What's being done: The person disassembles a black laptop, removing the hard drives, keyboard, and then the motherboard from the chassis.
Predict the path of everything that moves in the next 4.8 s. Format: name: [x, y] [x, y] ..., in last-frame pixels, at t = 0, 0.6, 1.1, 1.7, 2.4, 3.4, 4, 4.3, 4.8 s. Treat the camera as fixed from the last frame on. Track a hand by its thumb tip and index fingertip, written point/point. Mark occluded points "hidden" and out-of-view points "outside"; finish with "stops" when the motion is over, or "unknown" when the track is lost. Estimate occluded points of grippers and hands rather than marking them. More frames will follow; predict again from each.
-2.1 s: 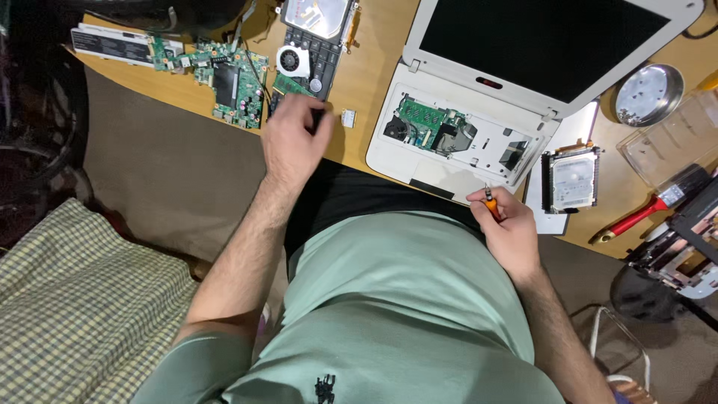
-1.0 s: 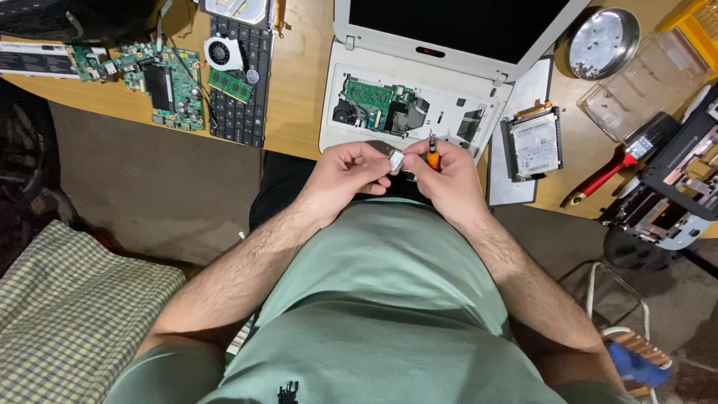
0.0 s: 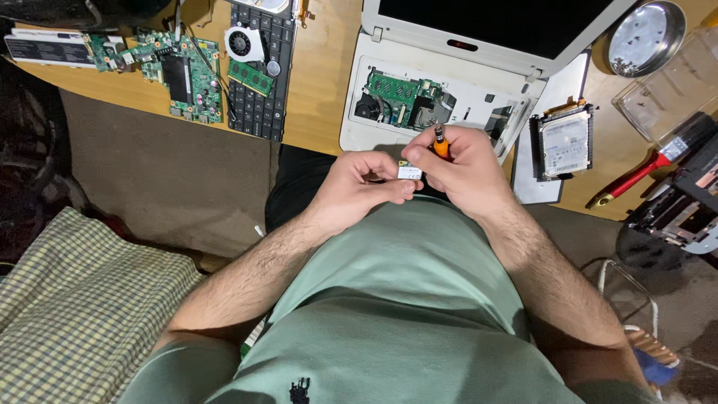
small wireless card with white label: [409, 171] [442, 135] [426, 118] [440, 121] [444, 126] [460, 115] [463, 113] [441, 118] [425, 117]
orange-handled screwdriver: [441, 145] [472, 135] [463, 112] [480, 120] [480, 133] [494, 118] [499, 116] [474, 114] [452, 111]
left hand: [413, 193]/[405, 194] [402, 154]/[402, 150] [408, 153]/[415, 137] [415, 150]/[418, 138] [416, 151]/[415, 131] [412, 130]/[416, 132] [423, 119]/[430, 114] [418, 159]/[422, 146] [410, 158]/[422, 140]
right hand: [410, 156]/[409, 154] [447, 146]/[444, 130] [439, 121]/[439, 111] [454, 123]/[454, 116] [447, 144]/[455, 122] [463, 129]/[472, 113] [465, 125]/[475, 115] [452, 124]/[454, 112] [437, 125]/[438, 113]

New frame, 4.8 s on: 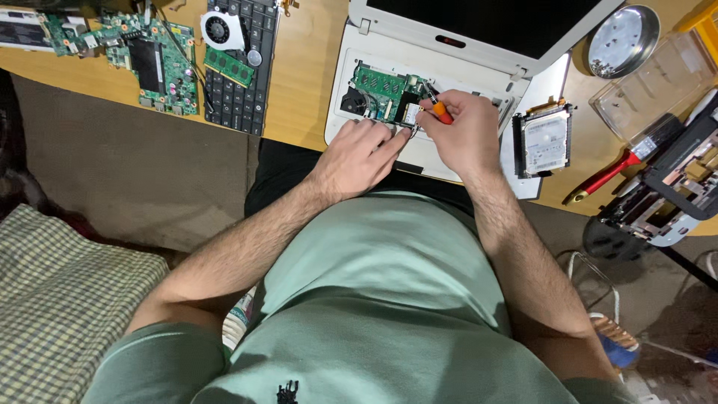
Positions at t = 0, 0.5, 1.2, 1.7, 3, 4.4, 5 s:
orange-handled screwdriver: [439, 108] [438, 106] [444, 105] [442, 104] [450, 124] [447, 130] [452, 126]
left hand: [397, 155]/[409, 136] [398, 155]/[409, 137] [396, 156]/[408, 138] [396, 156]/[408, 138] [401, 147]/[413, 129] [397, 136]/[397, 134] [397, 129]/[399, 129]
right hand: [424, 122]/[424, 109] [419, 123]/[419, 110] [423, 120]/[424, 109] [421, 122]/[422, 110] [433, 131]/[437, 117] [434, 135]/[443, 123] [435, 133]/[443, 117]

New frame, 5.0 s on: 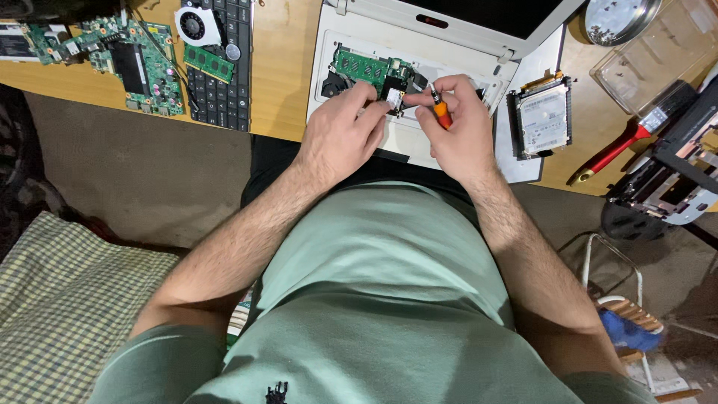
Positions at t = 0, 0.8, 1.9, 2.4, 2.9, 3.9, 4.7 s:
orange-handled screwdriver: [440, 110] [456, 160] [513, 140] [605, 130] [669, 47] [479, 104] [454, 104]
left hand: [382, 117]/[383, 117] [392, 128]/[397, 112] [390, 128]/[404, 111] [397, 129]/[410, 109] [397, 129]/[405, 114] [399, 122]/[407, 107] [396, 121]/[406, 102]
right hand: [423, 118]/[430, 100] [457, 170]/[453, 153] [492, 146]/[511, 139] [584, 124]/[603, 125] [650, 32]/[672, 38] [451, 105]/[472, 104] [431, 99]/[454, 101]

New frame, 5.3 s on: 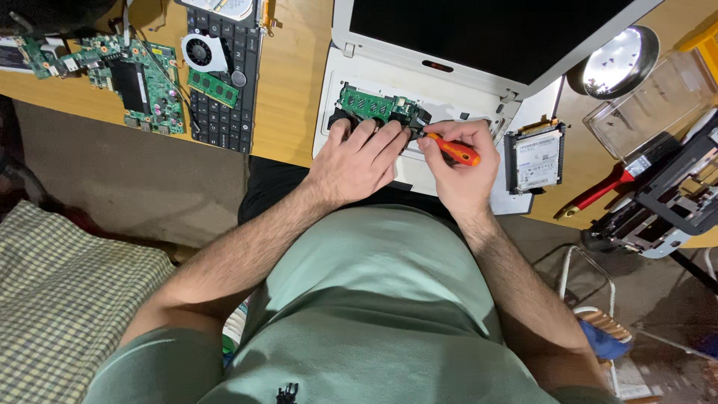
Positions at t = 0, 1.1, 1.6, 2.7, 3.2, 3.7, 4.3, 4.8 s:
orange-handled screwdriver: [449, 147] [425, 143] hidden [415, 143] [419, 144] [423, 141] [485, 190] [435, 163]
left hand: [391, 159]/[407, 137] [391, 161]/[405, 140] [389, 161]/[401, 143] [389, 163]/[402, 144] [391, 162]/[401, 144] [391, 157]/[402, 128] [401, 135]/[403, 142] [394, 150]/[397, 138]
right hand: [427, 140]/[449, 146] [427, 147]/[427, 143] [417, 145]/[439, 156] [424, 164]/[430, 149] [411, 162]/[447, 148] [424, 158]/[440, 153] [468, 199]/[459, 192] [416, 157]/[410, 155]

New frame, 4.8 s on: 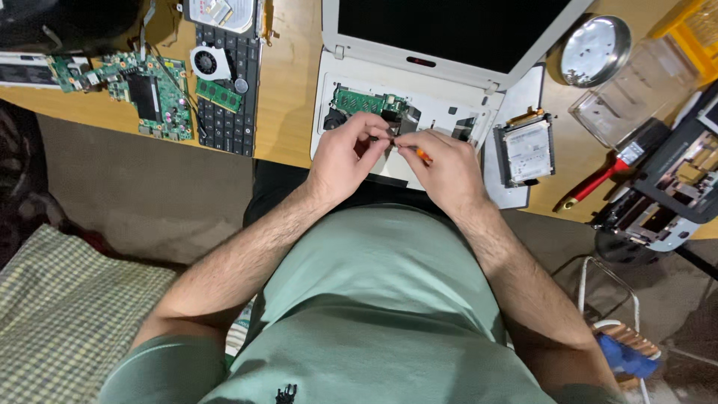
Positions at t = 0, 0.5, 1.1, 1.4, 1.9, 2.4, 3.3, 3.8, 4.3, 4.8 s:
left hand: [384, 146]/[385, 133] [386, 147]/[391, 138] [374, 145]/[367, 139] [382, 147]/[386, 136] [377, 156]/[382, 151] [383, 142]/[382, 141] [386, 140]/[386, 139] [387, 143]/[387, 136] [391, 159]/[392, 137] [392, 159]/[395, 137]
right hand: [405, 151]/[399, 148] [405, 148]/[400, 154] [404, 151]/[408, 148] [419, 140]/[410, 132] [406, 134]/[402, 130] [408, 145]/[401, 148] [403, 144]/[402, 144] stops

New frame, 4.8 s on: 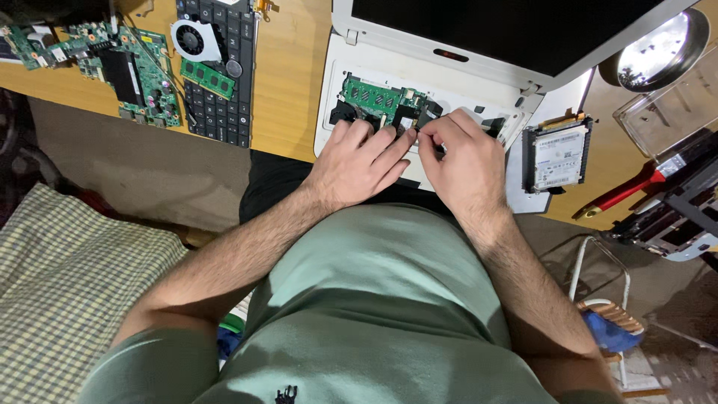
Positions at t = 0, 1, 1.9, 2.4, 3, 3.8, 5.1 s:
orange-handled screwdriver: hidden hidden hidden hidden hidden [463, 116] [502, 142]
hard drive in black caddy with orange ribbon connector: [558, 156] [558, 156] [561, 150] [503, 162] [445, 131] [444, 131] [448, 125]
left hand: [408, 165]/[413, 138] [408, 164]/[414, 139] [403, 170]/[420, 153] [401, 169]/[403, 159] [406, 143]/[410, 119] [391, 128]/[407, 104] [401, 134]/[406, 110]
right hand: [425, 140]/[426, 144] [425, 140]/[426, 139] [528, 174]/[600, 145] [483, 196]/[520, 144] [445, 161]/[452, 112] [441, 158]/[456, 104] [487, 139]/[491, 143]

